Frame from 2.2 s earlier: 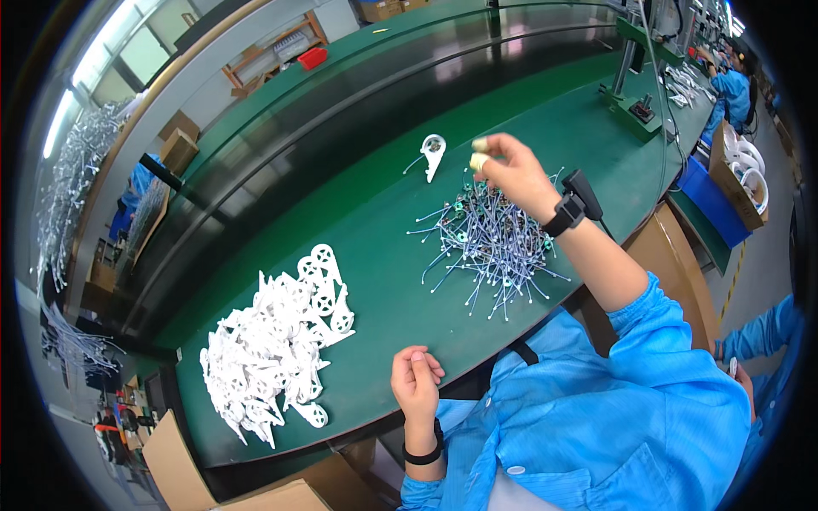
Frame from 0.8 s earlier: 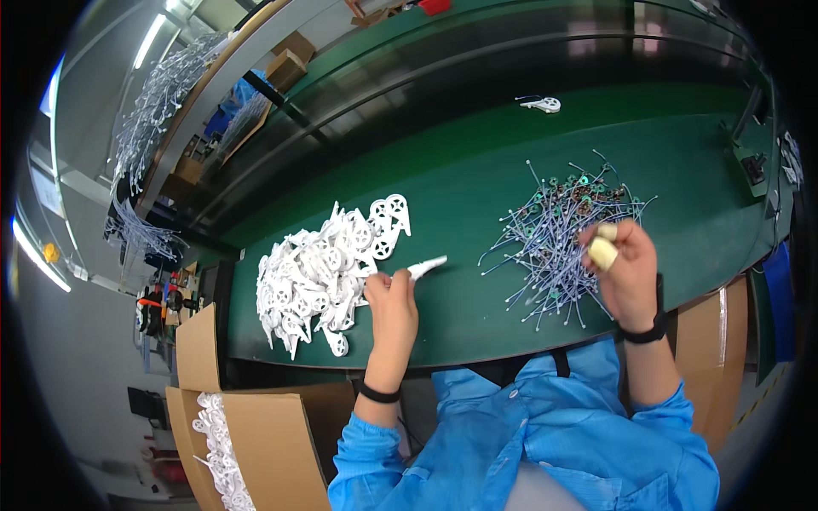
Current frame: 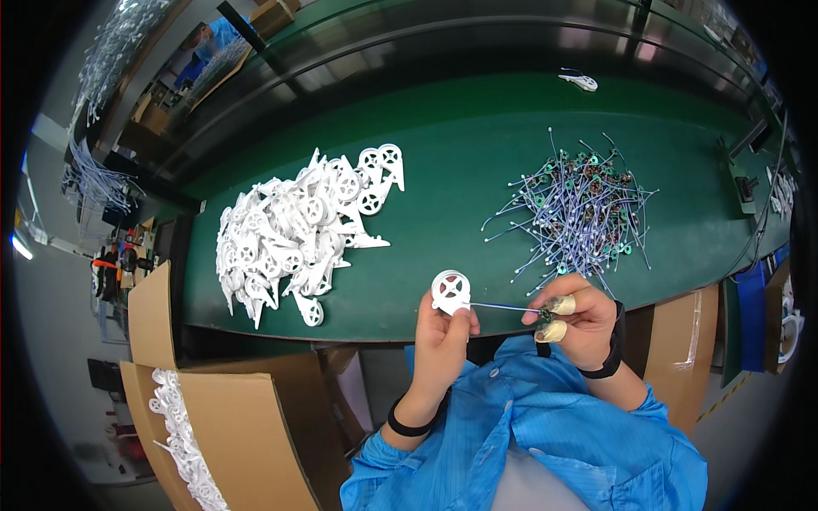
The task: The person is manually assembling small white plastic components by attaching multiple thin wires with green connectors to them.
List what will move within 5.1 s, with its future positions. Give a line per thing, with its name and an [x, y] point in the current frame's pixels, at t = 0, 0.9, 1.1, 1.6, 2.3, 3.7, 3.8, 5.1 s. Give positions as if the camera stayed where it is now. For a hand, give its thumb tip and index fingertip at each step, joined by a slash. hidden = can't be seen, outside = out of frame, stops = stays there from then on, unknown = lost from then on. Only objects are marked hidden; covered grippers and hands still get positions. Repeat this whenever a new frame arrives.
white plastic housing: [451, 293] [446, 296] [459, 298] [523, 310] [501, 317] [498, 284] [498, 280] [570, 62]
thin wire with green connector: [524, 309] [515, 319] [512, 331] [505, 312] [485, 312] [487, 277] [488, 273] hidden
left hand: [463, 308]/[450, 282] [455, 308]/[454, 290] [459, 304]/[462, 288] [492, 336]/[489, 290] [479, 331]/[489, 299] [476, 293]/[496, 294] [472, 288]/[495, 291] [451, 220]/[416, 195]
right hand: [538, 336]/[553, 311] [527, 349]/[533, 340] [524, 363]/[528, 353] [507, 324]/[521, 310] [503, 322]/[498, 310] [506, 290]/[500, 261] [504, 285]/[498, 250] [576, 165]/[576, 154]

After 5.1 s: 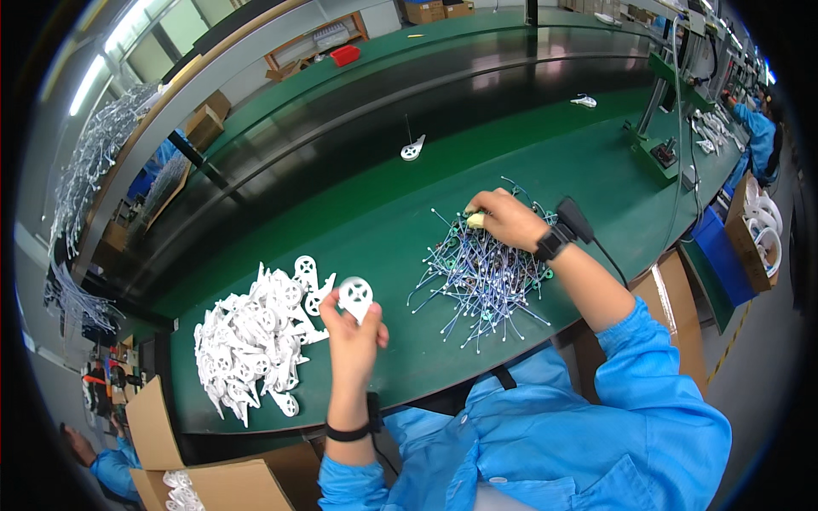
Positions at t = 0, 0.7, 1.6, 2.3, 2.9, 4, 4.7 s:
white plastic housing: [357, 299] [414, 342] [409, 355] [426, 350] [418, 344] [399, 348] [354, 277]
thin wire with green connector: [468, 220] [488, 339] [433, 354] [440, 349] [425, 341] [414, 340] [382, 261]
left hand: [375, 304]/[344, 291] [440, 362]/[421, 339] [437, 377]/[421, 341] [445, 366]/[438, 337] [416, 356]/[439, 347] [400, 354]/[428, 355] [347, 288]/[375, 294]
right hand: [476, 219]/[474, 209] [503, 346]/[517, 322] [446, 363]/[442, 349] [455, 355]/[448, 346] [451, 353]/[434, 339] [439, 342]/[421, 332] [388, 264]/[386, 250]

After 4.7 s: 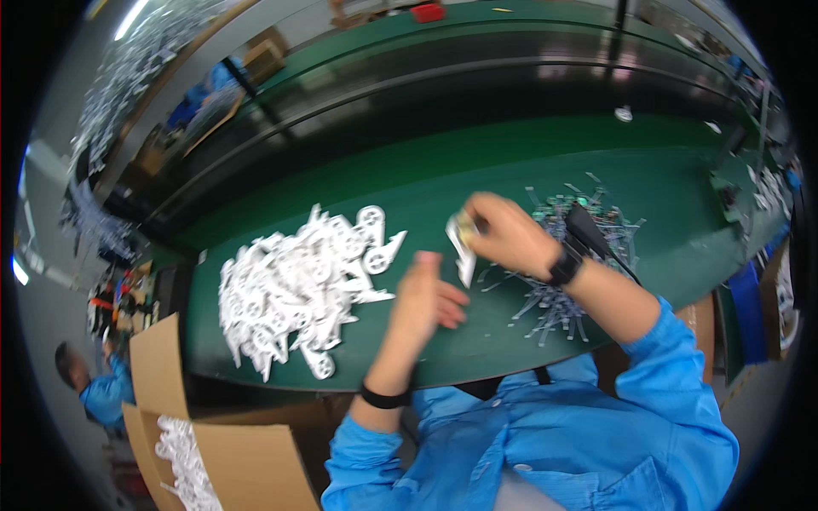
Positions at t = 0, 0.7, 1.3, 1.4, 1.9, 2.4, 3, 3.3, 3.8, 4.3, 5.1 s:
white plastic housing: [461, 245] [591, 112] stops
white plastic housing: hidden [445, 290] [488, 334] [486, 339] [475, 345] [501, 330] [526, 333] [524, 336] [507, 337] [516, 346] [524, 342]
thin wire with green connector: hidden hidden hidden hidden [587, 201] [577, 320] [533, 334] [526, 339] [507, 333] [510, 341] [512, 338]
left hand: [423, 252]/[443, 264] [424, 282]/[413, 269] [456, 342]/[444, 314] [460, 347]/[450, 318] [468, 351]/[459, 321] [481, 337]/[497, 312] [520, 349]/[512, 310] [529, 355]/[516, 314] [506, 346]/[512, 319] [505, 358]/[516, 331] [515, 359]/[511, 323]
right hand: [471, 235]/[472, 219] [623, 212]/[621, 202] [626, 235]/[617, 227] [623, 205]/[617, 196] [590, 204]/[589, 198] [603, 323]/[619, 307] [548, 343]/[549, 330] [540, 343]/[540, 339] [532, 346]/[524, 328] [529, 348]/[522, 340] [531, 345]/[527, 340]

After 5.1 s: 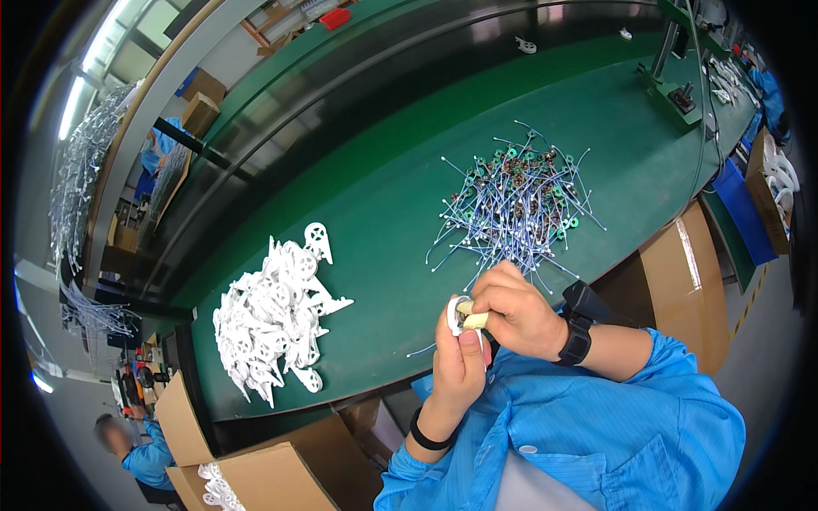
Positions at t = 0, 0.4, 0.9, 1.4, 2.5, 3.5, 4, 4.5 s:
white plastic housing: [459, 316] [443, 318] [447, 315] [441, 293] [517, 14] stops
white plastic housing: hidden hidden hidden hidden [362, 243] [433, 303] [455, 301] [449, 298]
thin wire with green connector: [461, 312] [439, 311] [432, 313] [405, 294] hidden hidden hidden hidden
thin wire with green connector: hidden hidden hidden hidden hidden [572, 193] [517, 280] [502, 283]
left hand: [467, 333]/[457, 298] [416, 330]/[445, 304] [429, 338]/[435, 300] [399, 303]/[423, 286] [359, 226]/[351, 226] [447, 308]/[425, 288] [468, 310]/[448, 290] [468, 304]/[444, 281]
right hand: [484, 314]/[476, 311] [474, 314]/[453, 300] [457, 320]/[445, 307] [430, 297]/[410, 295] [564, 171]/[557, 163] [576, 195]/[579, 171] [548, 278]/[540, 256] [534, 281]/[524, 259]

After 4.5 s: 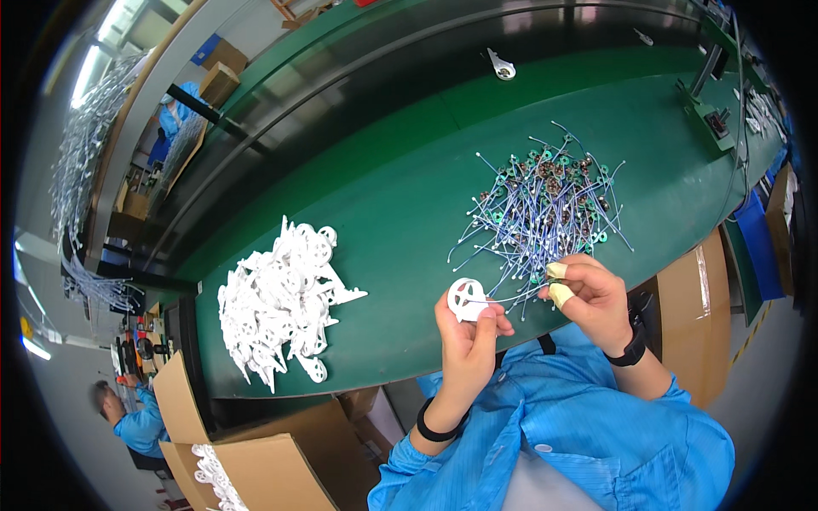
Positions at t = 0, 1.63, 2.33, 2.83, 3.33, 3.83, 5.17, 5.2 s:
white plastic housing: [468, 300] hidden hidden hidden [317, 55] outside stops
white plastic housing: hidden hidden hidden hidden hidden [340, 233] [434, 206] [434, 207]
thin wire with green connector: [527, 294] [514, 401] [638, 218] [526, 220] hidden hidden hidden hidden
thin wire with green connector: hidden hidden hidden hidden hidden [583, 209] [521, 116] [518, 121]
left hand: [489, 311]/[466, 285] [512, 437]/[499, 342] [654, 268]/[626, 232] [494, 254]/[540, 257] [338, 272]/[341, 248] [347, 245]/[345, 219] [370, 187]/[453, 167] [369, 188]/[452, 169]
right hand: [559, 295]/[553, 273] [575, 420]/[578, 398] [692, 246]/[677, 221] [555, 241]/[537, 214] [488, 128]/[498, 121] [591, 205]/[592, 204] [539, 121]/[536, 99] [532, 130]/[528, 108]

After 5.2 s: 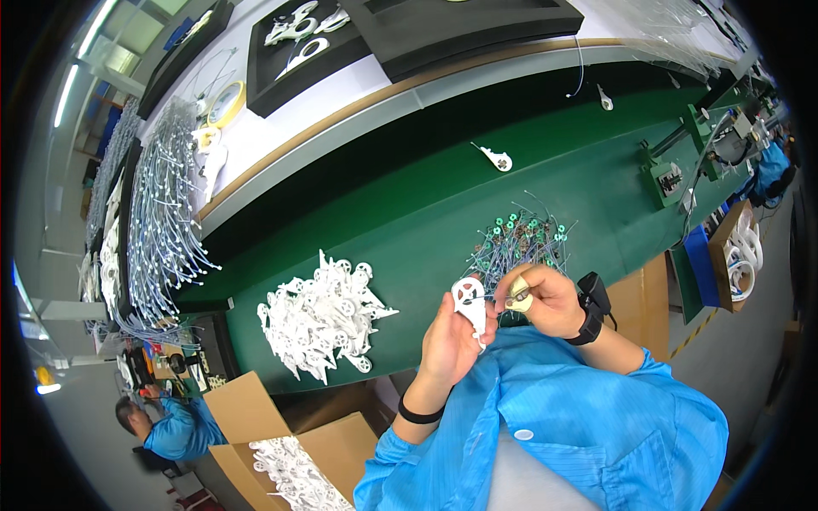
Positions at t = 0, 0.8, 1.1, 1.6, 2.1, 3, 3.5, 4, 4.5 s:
white plastic housing: [470, 301] [453, 302] [453, 319] [457, 334] [400, 328] [360, 314] [295, 301] [364, 193] [479, 140]
thin wire with green connector: [511, 298] [474, 292] [470, 292] [470, 293] [460, 292] [439, 289] [440, 280] hidden hidden
left hand: [442, 293]/[476, 278] [438, 296]/[458, 285] [448, 303]/[457, 279] [463, 306]/[464, 277] [457, 301]/[462, 284] [408, 294]/[456, 299] [423, 286]/[450, 292] [375, 300]/[357, 281] [353, 315]/[337, 294]
right hand: [515, 300]/[516, 294] [481, 304]/[479, 278] [483, 304]/[479, 280] [482, 305]/[477, 290] [474, 297]/[468, 291] [464, 297]/[453, 279] [451, 288]/[447, 283] [457, 200]/[462, 192] [568, 245]/[569, 240]

